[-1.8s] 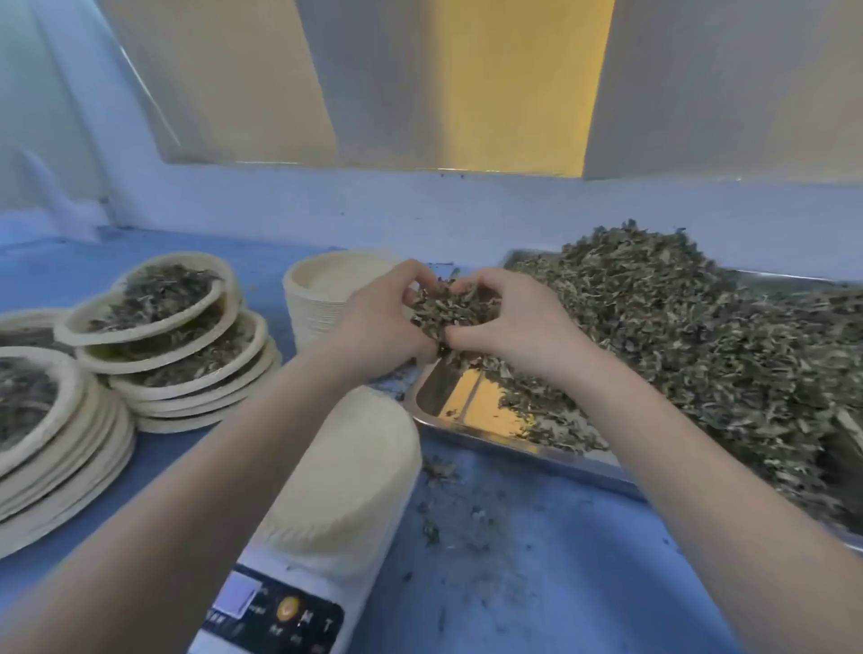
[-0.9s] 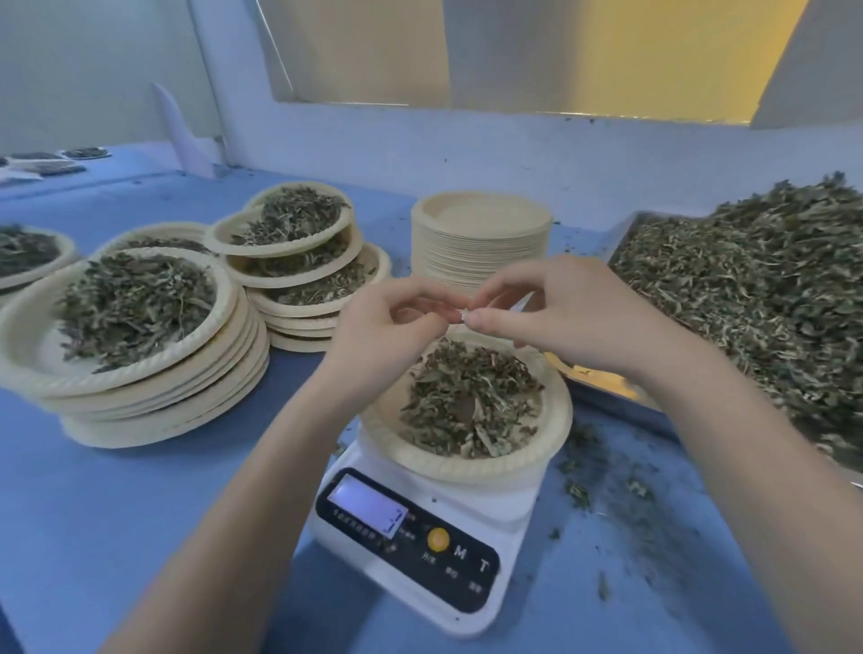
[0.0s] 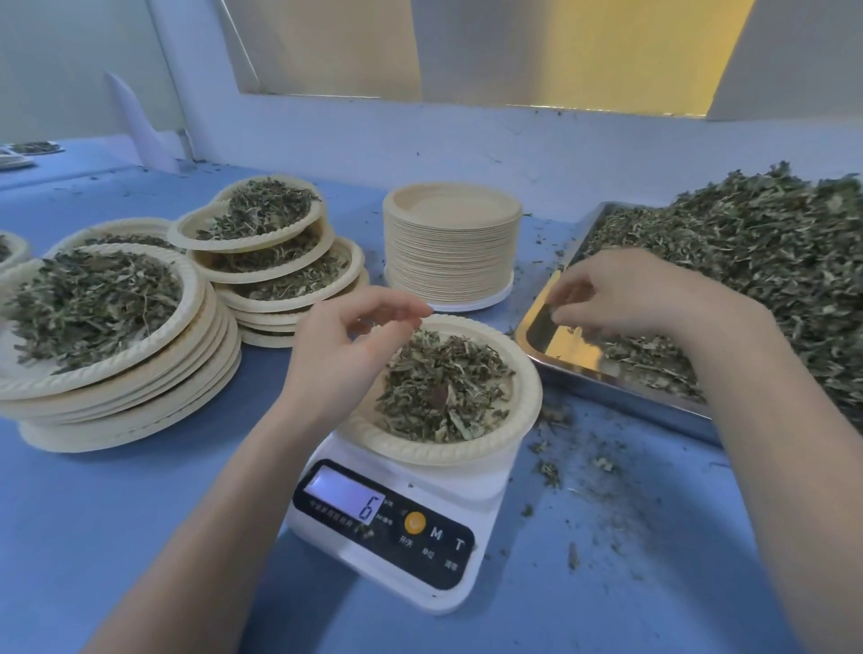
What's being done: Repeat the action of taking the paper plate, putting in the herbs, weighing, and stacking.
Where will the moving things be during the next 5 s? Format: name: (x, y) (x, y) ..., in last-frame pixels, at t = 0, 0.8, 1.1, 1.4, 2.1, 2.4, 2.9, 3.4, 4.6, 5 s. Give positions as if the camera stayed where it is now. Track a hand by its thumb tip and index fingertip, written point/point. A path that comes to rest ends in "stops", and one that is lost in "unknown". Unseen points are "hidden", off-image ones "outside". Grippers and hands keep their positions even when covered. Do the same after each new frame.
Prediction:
pinch of dried herbs: hidden hidden hidden hidden hidden hidden hidden hidden (559, 342) (549, 296)
left hand: (411, 323)/(434, 310) (411, 322)/(436, 306) (406, 321)/(431, 305) (400, 318)/(425, 301) (382, 312)/(404, 291) (385, 314)/(404, 293) (386, 318)/(406, 297) (386, 319)/(406, 297) (379, 317)/(398, 298) (381, 319)/(398, 300)
right hand: (549, 313)/(545, 311) (557, 354)/(567, 344) (562, 360)/(541, 359) (541, 302)/(534, 287) (503, 275)/(497, 265) (505, 285)/(498, 278) (502, 306)/(498, 299) (544, 309)/(537, 297) (549, 358)/(546, 340) (528, 303)/(523, 293)

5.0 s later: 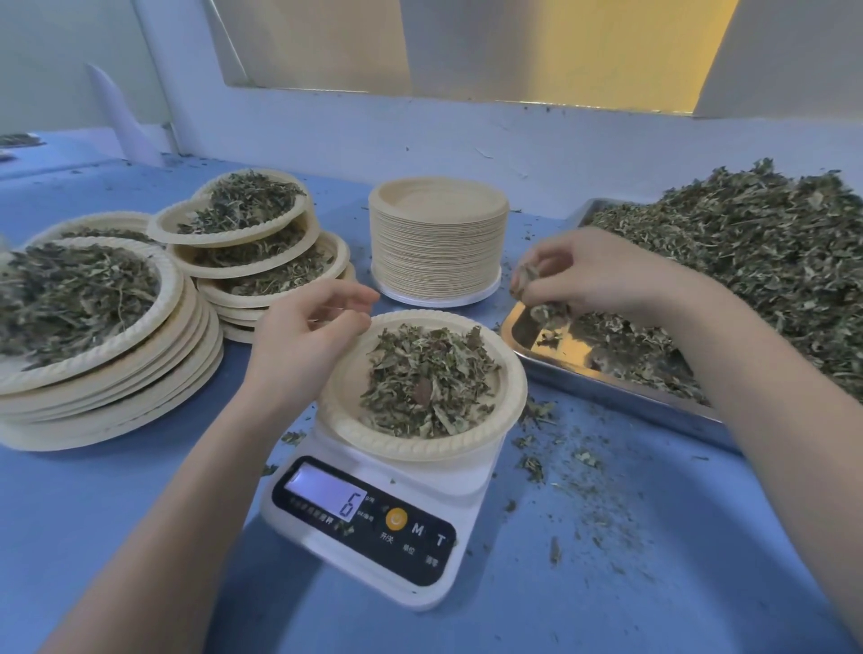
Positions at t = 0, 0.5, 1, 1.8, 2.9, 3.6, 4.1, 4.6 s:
beige paper plate: (423, 384) (423, 384) (423, 384) (304, 249) outside outside stops
handful of dried herbs: (429, 380) (429, 380) (429, 380) (303, 238) outside hidden hidden hidden
left hand: (364, 315)/(381, 294) (358, 311)/(377, 292) (354, 323)/(378, 297) (207, 257)/(241, 231) outside outside (312, 87)/(338, 124) (383, 206)/(388, 208)
right hand: (513, 298)/(508, 288) (470, 248)/(460, 258) (463, 278)/(455, 274) (399, 287)/(381, 159) outside outside (319, 114)/(332, 138) (490, 208)/(502, 204)

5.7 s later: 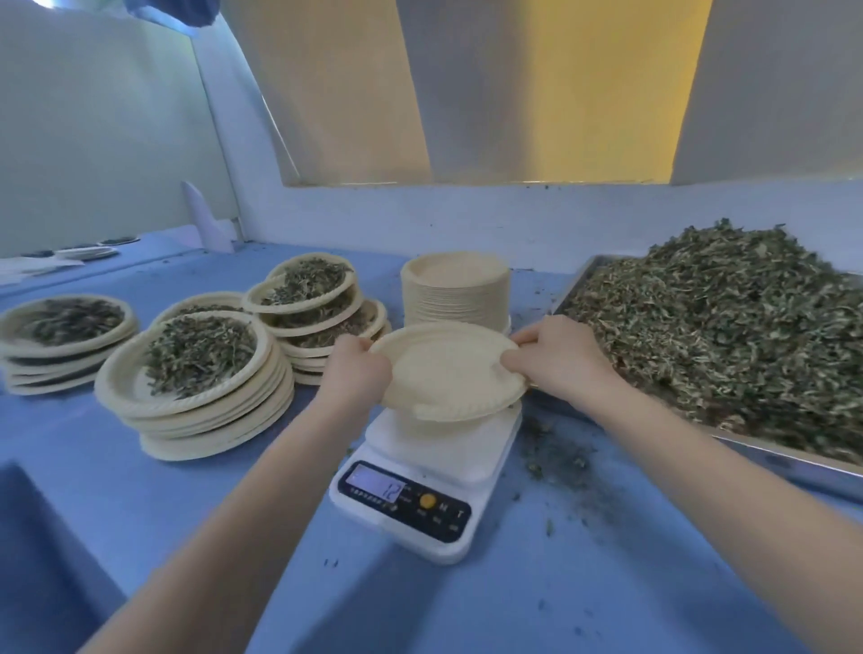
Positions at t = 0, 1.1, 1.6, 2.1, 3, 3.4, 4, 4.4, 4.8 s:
beige paper plate: (446, 369) (442, 405) stops
handful of dried herbs: hidden hidden hidden (667, 346) (664, 336) (666, 300) (445, 387) stops
left hand: (375, 373)/(386, 359) (393, 358)/(378, 334) (491, 349)/(505, 327) (631, 380)/(617, 305) (644, 376)/(633, 306) (641, 328)/(653, 305) (421, 371)/(443, 333) (407, 340)/(427, 331) (427, 337)/(453, 321)
right hand: (508, 358)/(509, 360) (450, 360)/(454, 346) (491, 356)/(491, 346) (674, 384)/(712, 346) (651, 362)/(638, 325) (641, 312)/(635, 283) (421, 374)/(418, 349) (426, 309)/(425, 330) (427, 323)/(424, 335)

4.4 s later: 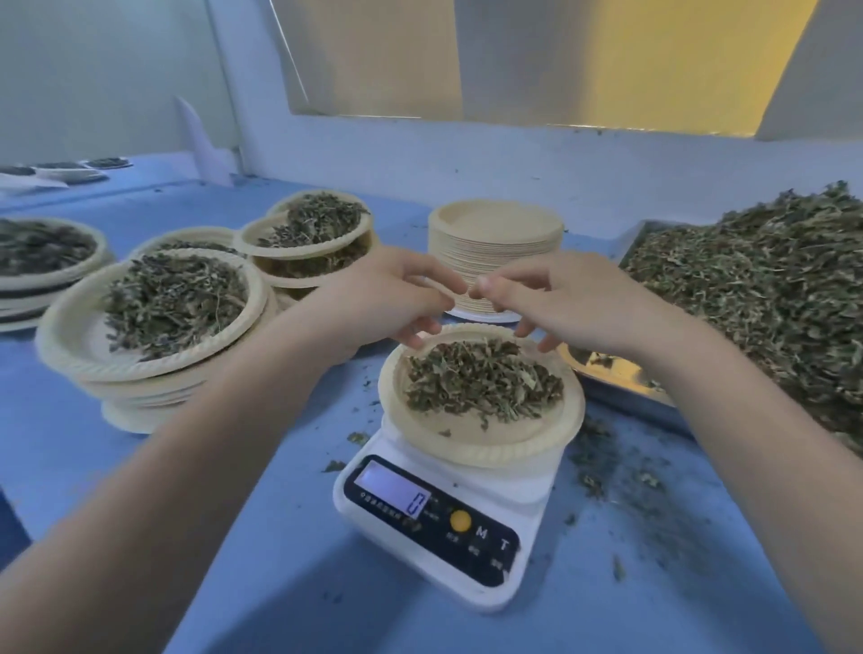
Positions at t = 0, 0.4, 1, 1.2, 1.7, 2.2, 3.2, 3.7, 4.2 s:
handful of dried herbs: hidden hidden hidden hidden (703, 378) (682, 377) (674, 314) (482, 385) hidden
left hand: (441, 306)/(469, 296) (468, 304)/(506, 286) (583, 321)/(613, 315) (645, 342)/(671, 340) (663, 401)/(673, 359) (654, 400)/(644, 381) (654, 345)/(660, 317) (468, 344)/(478, 314) (488, 307)/(500, 305)
right hand: (475, 267)/(468, 295) (472, 287)/(465, 302) (589, 314)/(585, 334) (677, 365)/(683, 350) (734, 425)/(705, 375) (682, 420)/(657, 352) (655, 337)/(644, 312) (498, 333)/(484, 303) (486, 327)/(485, 317)

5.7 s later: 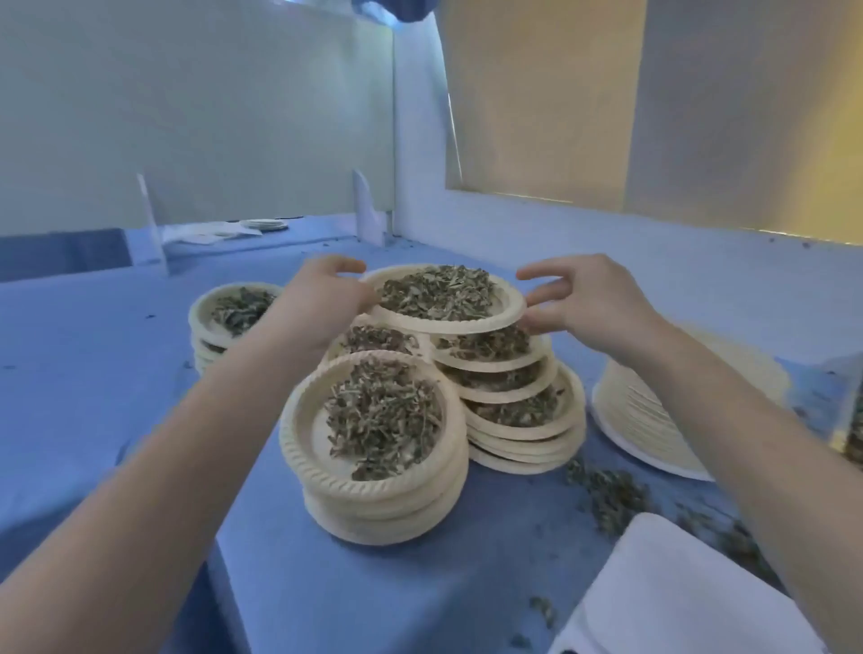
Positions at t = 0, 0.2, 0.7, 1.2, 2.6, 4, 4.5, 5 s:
beige paper plate: (442, 297) (375, 272) (361, 329) (379, 324) stops
beige paper plate: (728, 361) (728, 361) (728, 361) (728, 361) (730, 311) (707, 603) (713, 610) (726, 611)
left hand: (370, 298)/(368, 269) (318, 275)/(311, 249) (313, 343)/(302, 317) (342, 287)/(348, 265) (642, 294)/(659, 291) (603, 508)/(592, 474) (593, 511)/(580, 493) outside
right hand: (533, 324)/(513, 281) (461, 272)/(432, 246) (418, 305)/(410, 308) (438, 284)/(423, 255) (822, 326)/(806, 327) (736, 547)/(739, 496) (742, 546)/(748, 492) outside

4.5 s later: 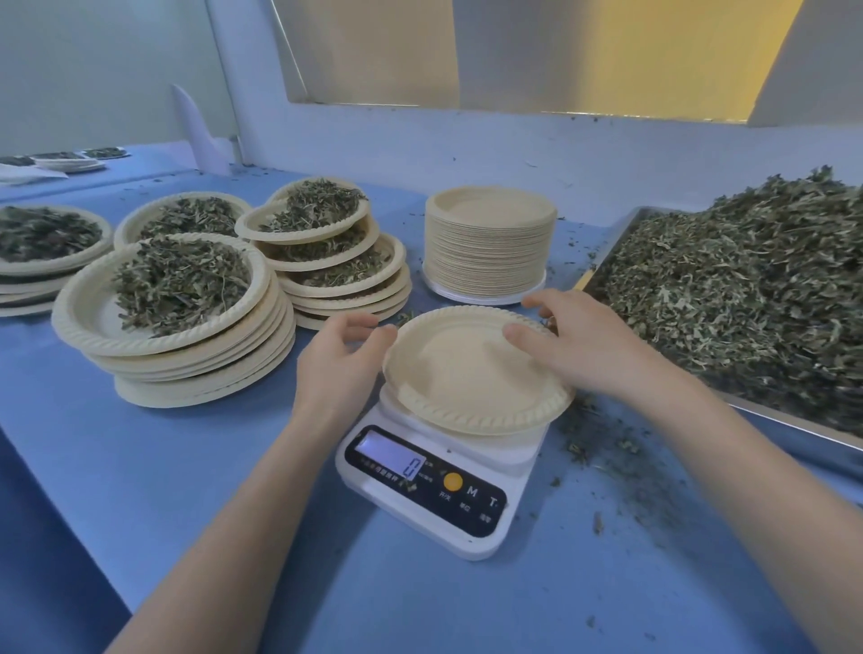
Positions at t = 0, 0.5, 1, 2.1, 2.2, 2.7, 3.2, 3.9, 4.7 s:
handful of dried herbs: hidden (673, 298) (693, 311) (638, 233) (581, 228) (485, 354) (485, 354) (485, 354) hidden
handful of dried herbs: hidden hidden hidden hidden hidden hidden hidden (645, 333) (479, 347)
left hand: (391, 325)/(384, 318) (643, 302)/(646, 288) (659, 349)/(662, 303) (605, 295)/(622, 265) (552, 293)/(569, 271) (532, 286)/(543, 264) (566, 299)/(569, 284) (625, 363)/(629, 342) (478, 319)/(471, 270)
right hand: (500, 321)/(517, 292) (642, 329)/(643, 284) (678, 347)/(669, 286) (608, 270)/(595, 235) (558, 272)/(546, 238) (521, 273)/(513, 271) (563, 286)/(549, 290) (636, 367)/(635, 325) (492, 288)/(498, 268)

